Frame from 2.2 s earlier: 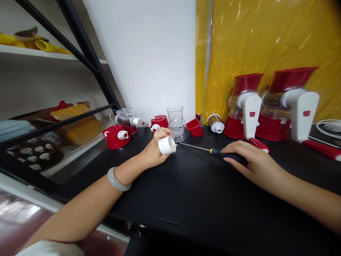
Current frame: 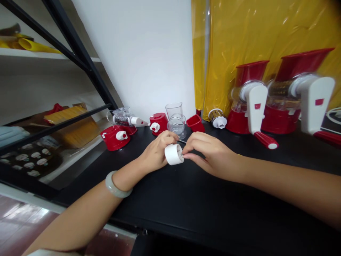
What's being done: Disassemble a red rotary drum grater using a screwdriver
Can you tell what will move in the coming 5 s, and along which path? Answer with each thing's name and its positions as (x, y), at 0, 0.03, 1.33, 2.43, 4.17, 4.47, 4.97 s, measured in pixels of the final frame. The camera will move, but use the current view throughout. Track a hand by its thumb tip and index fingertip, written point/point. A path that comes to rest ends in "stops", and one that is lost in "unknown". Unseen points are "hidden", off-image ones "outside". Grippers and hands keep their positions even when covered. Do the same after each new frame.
white crank arm with red grip: (173, 154) (173, 154) (161, 137) (178, 154) (153, 136) (148, 133) (155, 132)
flat white crank cover plate: hidden hidden hidden hidden (184, 162) (194, 128) (186, 138)
left hand: (181, 158)/(175, 151) (181, 159)/(175, 151) (174, 141)/(165, 131) (179, 156)/(185, 141) (166, 138)/(153, 129) (163, 132)/(150, 120) (166, 139)/(160, 128)
right hand: (185, 156)/(185, 157) (185, 156)/(185, 157) (189, 152)/(189, 154) (186, 150)/(191, 159) (200, 164)/(204, 179) (201, 131)/(203, 146) (196, 137)/(198, 148)

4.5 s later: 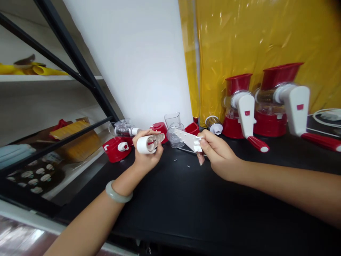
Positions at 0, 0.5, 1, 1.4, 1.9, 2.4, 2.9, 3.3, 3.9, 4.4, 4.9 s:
white crank arm with red grip: (149, 144) (156, 142) (156, 143) (152, 139) (150, 151) (145, 140) (168, 146) (168, 154) (180, 157) (184, 156) (183, 153)
flat white crank cover plate: (188, 139) (182, 149) (180, 149) (175, 140) (162, 151) (154, 159) stops
small red locking clip: hidden hidden hidden hidden hidden hidden hidden (173, 154) (187, 156) (192, 156) (191, 153)
left hand: (163, 142)/(151, 132) (167, 148)/(161, 138) (172, 149)/(163, 141) (161, 144)/(158, 140) (149, 157)/(149, 155) (158, 142)/(152, 145) (183, 139)/(178, 138) (182, 175)/(170, 145) (200, 176)/(194, 153) (208, 180)/(199, 164) (201, 173)/(199, 160)
right hand: (197, 139)/(200, 153) (193, 146)/(196, 155) (188, 149)/(191, 157) (188, 151)/(189, 142) (188, 156)/(186, 145) (189, 153)/(187, 143) (193, 148)/(189, 144) (189, 159)/(181, 154) (189, 159)/(191, 164) (192, 159)/(194, 163) (191, 157)/(192, 162)

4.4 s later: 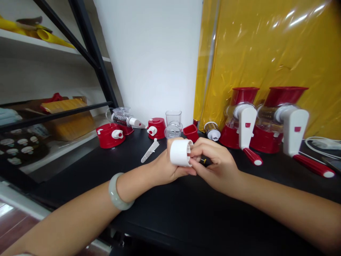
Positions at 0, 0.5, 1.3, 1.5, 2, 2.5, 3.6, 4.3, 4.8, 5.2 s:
white crank arm with red grip: (181, 153) (180, 150) (180, 155) (179, 161) (179, 166) hidden (179, 165) (188, 150) (190, 149) (190, 150)
small red locking clip: (189, 154) (188, 152) (184, 141) (186, 149) hidden hidden (188, 152) (192, 141) stops
left hand: (202, 180)/(194, 165) (195, 172)/(195, 161) (183, 132)/(187, 151) (188, 136)/(188, 160) (192, 144)/(189, 167) unknown
right hand: (189, 158)/(190, 162) (187, 155)/(188, 160) (191, 147)/(190, 149) (191, 151)/(187, 153) (192, 154)/(193, 160) (191, 154)/(194, 159) (189, 163)/(192, 167) (195, 148)/(199, 150) (195, 150)/(199, 151) (196, 151)/(201, 156)

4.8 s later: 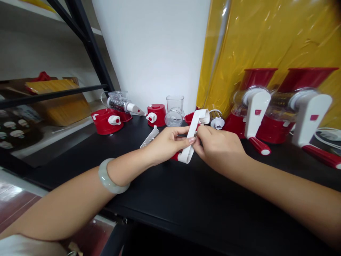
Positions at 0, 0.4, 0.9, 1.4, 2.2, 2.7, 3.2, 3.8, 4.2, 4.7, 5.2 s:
white crank arm with red grip: (192, 136) (193, 137) (194, 134) (194, 129) (184, 119) (186, 122) (189, 129) (189, 132) (189, 136) (188, 141) (187, 144)
small red locking clip: (196, 126) (197, 126) (198, 125) (197, 120) (186, 118) (188, 123) (193, 131) (193, 133) hidden hidden hidden
left hand: (202, 141)/(204, 131) (204, 143)/(205, 131) (202, 139)/(203, 132) (201, 138)/(204, 127) (188, 124)/(187, 124) (188, 128)/(187, 129) (193, 136)/(196, 132) (192, 143)/(198, 127) (191, 145)/(195, 135) (189, 148)/(188, 150) (189, 151)/(185, 153)
right hand: (197, 137)/(202, 139) (198, 139)/(203, 145) (198, 136)/(201, 136) (197, 133)/(201, 133) (187, 162)/(192, 160) (201, 127)/(203, 117) (195, 132)/(194, 117) (196, 135)/(193, 123) (194, 138)/(190, 128) (192, 144)/(188, 137) (191, 147)/(187, 138)

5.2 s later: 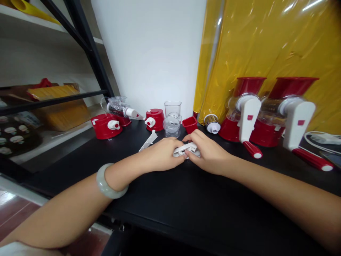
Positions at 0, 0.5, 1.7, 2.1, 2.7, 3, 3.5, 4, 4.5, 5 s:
black and yellow screwdriver: (196, 151) (196, 151) (196, 151) (196, 151) (196, 151) (205, 154) (202, 153) (211, 141) (208, 143) (205, 145)
white crank arm with red grip: (184, 149) (138, 130) (138, 140) (109, 153) stops
clear plastic grater housing: (173, 119) (173, 119) (173, 119) (173, 119) (157, 107) (150, 100) (156, 112) (145, 107) (148, 109) (147, 111)
left hand: (187, 156)/(183, 158) (141, 134)/(133, 136) (154, 142)/(138, 134) (179, 115)/(157, 91) unknown
right hand: (188, 151)/(185, 143) (186, 150)/(183, 131) (180, 164)/(174, 154) (193, 154)/(194, 150) (201, 160)/(203, 149) (208, 157)/(215, 151) (214, 160)/(216, 160) (223, 156)/(226, 148) (223, 157)/(226, 148) (220, 159)/(223, 151)

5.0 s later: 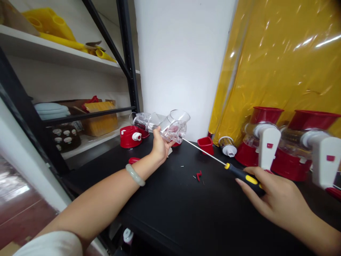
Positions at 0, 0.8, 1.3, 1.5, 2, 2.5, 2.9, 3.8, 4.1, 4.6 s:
clear plastic grater housing: (172, 127) (172, 126) (173, 126) (172, 125) (172, 123) (171, 123) (169, 122) stops
left hand: (159, 125)/(168, 123) (161, 126)/(168, 127) (162, 127)/(164, 127) (161, 127)/(163, 125) (158, 124)/(162, 122) (157, 124)/(161, 122) (155, 124)/(157, 119) stops
right hand: (240, 182)/(244, 174) (238, 181)/(240, 177) (235, 174)/(237, 174) (243, 163)/(234, 178) (242, 177)/(247, 189) (242, 163)/(236, 170) (235, 171)/(239, 187) (238, 172)/(243, 157) (241, 164)/(230, 172) (231, 179)/(231, 170)

